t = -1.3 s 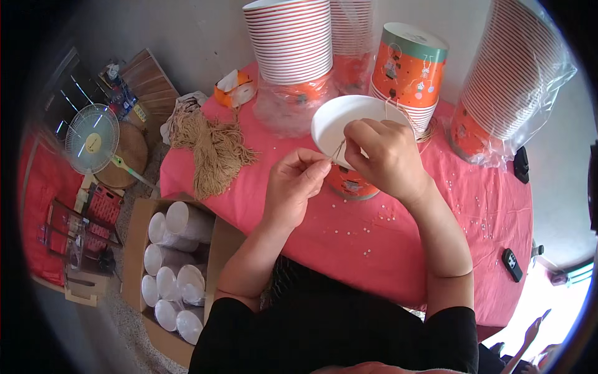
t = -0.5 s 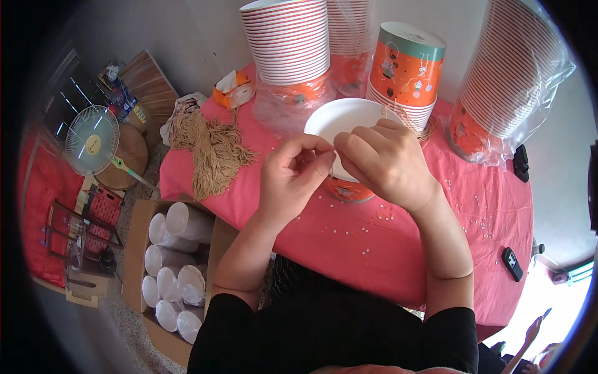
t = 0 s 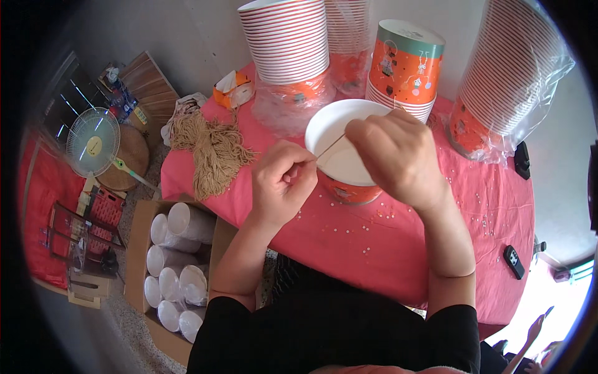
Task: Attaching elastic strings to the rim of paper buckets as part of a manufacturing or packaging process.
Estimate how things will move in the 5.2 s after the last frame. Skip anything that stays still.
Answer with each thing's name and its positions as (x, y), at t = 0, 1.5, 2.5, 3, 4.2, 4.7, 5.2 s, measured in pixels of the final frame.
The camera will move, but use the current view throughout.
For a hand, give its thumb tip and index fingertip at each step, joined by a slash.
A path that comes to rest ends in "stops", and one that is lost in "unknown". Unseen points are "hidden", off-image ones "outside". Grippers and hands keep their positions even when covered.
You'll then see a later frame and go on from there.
orange paper bucket: (351, 150) (359, 148) (340, 133) (401, 15) (402, 55) (398, 57) (398, 57)
tan elastic string: (332, 146) (358, 136) hidden hidden (433, 86) hidden hidden
left hand: (310, 163)/(310, 160) (329, 173)/(325, 161) (288, 112)/(302, 111) (311, 120)/(316, 121) (328, 134)/(330, 133) (336, 141)/(335, 137) (336, 144)/(335, 140)
right hand: (361, 142)/(357, 134) (394, 105)/(397, 100) (370, 110)/(367, 86) outside (440, 38)/(432, 40) (440, 18)/(445, 17) outside

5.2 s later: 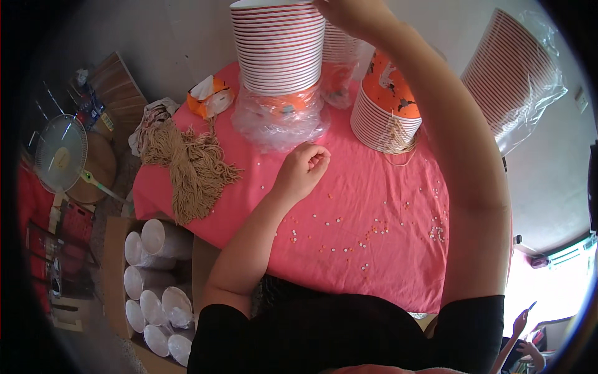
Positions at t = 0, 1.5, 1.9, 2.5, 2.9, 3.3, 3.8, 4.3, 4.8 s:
orange paper bucket: (277, 4) (315, 75) (337, 146) (347, 159) (355, 168) (360, 165) stops
left hand: (327, 161)/(325, 156) (239, 122)/(235, 107) (266, 123)/(296, 114) (271, 127)/(287, 122) (244, 141)/(244, 135) (237, 171)/(235, 165) (228, 165)/(227, 160) (247, 203)/(246, 193) (217, 143)/(216, 139)
right hand: outside (391, 121)/(397, 94) (382, 174)/(386, 152) (336, 200)/(342, 191) (343, 210)/(353, 205) (347, 212)/(358, 199) (350, 210)/(354, 197) (345, 211)/(354, 200) (343, 210)/(353, 200)

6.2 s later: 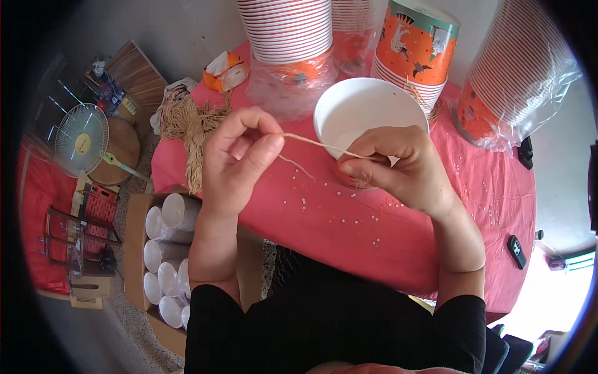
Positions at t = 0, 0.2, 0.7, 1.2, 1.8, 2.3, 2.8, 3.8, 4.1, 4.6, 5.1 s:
tan elastic string: (304, 140) (298, 155) (302, 174) (333, 194) (337, 195) (345, 205) (345, 203) (345, 202) (346, 200) (348, 200) (351, 199)
left hand: (281, 142)/(277, 133) (276, 158)/(273, 153) (288, 178)/(287, 173) (333, 189)/(327, 167) (324, 184)/(321, 172) (334, 177)/(324, 165) (336, 170)/(325, 157) (336, 168)/(327, 158) (339, 168)/(331, 155) (341, 169)/(332, 158) (340, 172)/(325, 154)
right hand: (347, 167)/(350, 163) (348, 167)/(351, 168) (361, 159)/(364, 163) (351, 175)/(355, 178) (343, 174)/(343, 173) (355, 156)/(355, 153) (359, 152)/(357, 150) (358, 155)/(355, 154) (360, 154)/(354, 152) (355, 162)/(352, 162) (352, 164)/(348, 164)

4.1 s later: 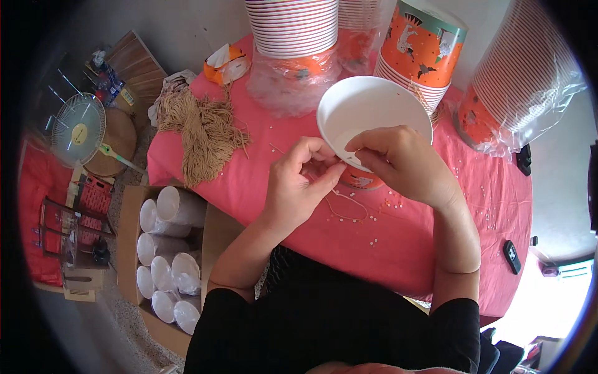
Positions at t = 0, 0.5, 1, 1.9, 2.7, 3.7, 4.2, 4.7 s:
tan elastic string: (346, 199) (348, 200) (351, 198) (414, 134) (350, 165) (352, 160) (364, 146) (356, 151)
left hand: (340, 166)/(332, 153) (341, 168)/(333, 156) (341, 170)/(327, 151) (319, 183)/(320, 172) (316, 206)/(330, 192) (309, 127)/(317, 114) (351, 160)/(355, 148) (326, 142)/(330, 139)
right hand: (362, 153)/(355, 151) (356, 161)/(353, 161) (353, 163)/(349, 163) (531, 95)/(519, 82) (457, 215)/(455, 203) (384, 161)/(385, 161) (379, 150)/(378, 144) (376, 144)/(376, 131)

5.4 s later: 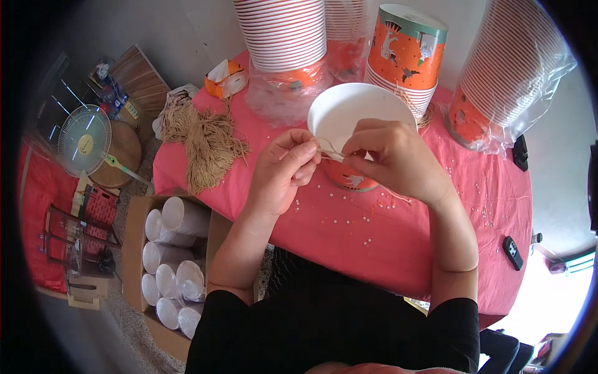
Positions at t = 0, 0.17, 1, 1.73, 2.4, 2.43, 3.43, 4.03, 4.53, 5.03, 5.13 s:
tan elastic string: (332, 151) (333, 149) (342, 140) (335, 145) (339, 170) (340, 170) (338, 176) (340, 178) (324, 164) (321, 153) (322, 153)
left hand: (309, 145)/(314, 143) (310, 144)/(314, 141) (319, 151)/(320, 147) (318, 143)/(323, 141) (321, 161)/(323, 154) (322, 162)/(325, 155) (327, 167)/(324, 163) (327, 170)/(324, 166) (312, 157)/(315, 156) (307, 156)/(313, 151) (309, 159)/(314, 151)
right hand: (351, 161)/(352, 155) (354, 157)/(360, 154) (371, 141)/(368, 135) (356, 152)/(357, 144) (349, 164)/(351, 155) (348, 163)/(350, 155) (338, 163)/(341, 163) (334, 173)/(345, 173) (335, 166)/(331, 156) (334, 159)/(333, 150) (334, 161)/(333, 152)

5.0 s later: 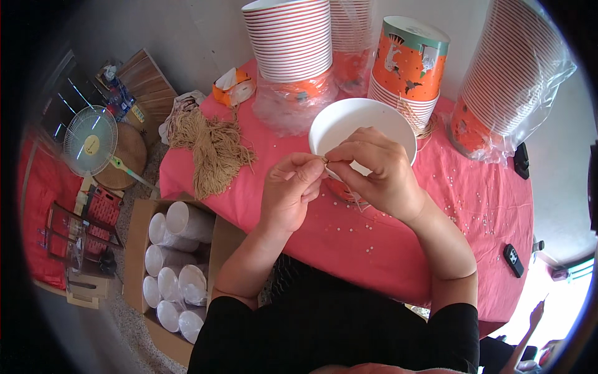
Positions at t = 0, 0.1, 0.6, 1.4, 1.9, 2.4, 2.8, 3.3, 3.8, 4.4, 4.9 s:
orange paper bucket: (361, 147) (361, 147) (361, 147) (361, 147) (361, 147) (358, 148) (365, 145) (364, 143) (346, 154) stops
tan elastic string: (326, 163) (327, 162) (334, 160) (340, 158) (334, 160) (357, 158) (370, 145) (375, 145) (387, 115) (394, 119) (394, 140)
left hand: (312, 166)/(318, 160) (315, 168)/(319, 161) (322, 168)/(326, 161) (330, 173)/(328, 167) (322, 164)/(321, 159) (325, 175)/(324, 171) (326, 177)/(330, 164) (351, 188)/(354, 170) (300, 121)/(293, 108) (371, 208)/(376, 182) (342, 212)/(355, 207)
right hand: (338, 169)/(337, 160) (339, 170)/(337, 162) (345, 165)/(345, 155) (353, 157)/(353, 146) (352, 174)/(352, 159) (392, 161)/(393, 145) (405, 146)/(413, 123) (411, 136)/(415, 125) (428, 126)/(429, 114) (423, 127)/(418, 114) (445, 94)/(435, 85)

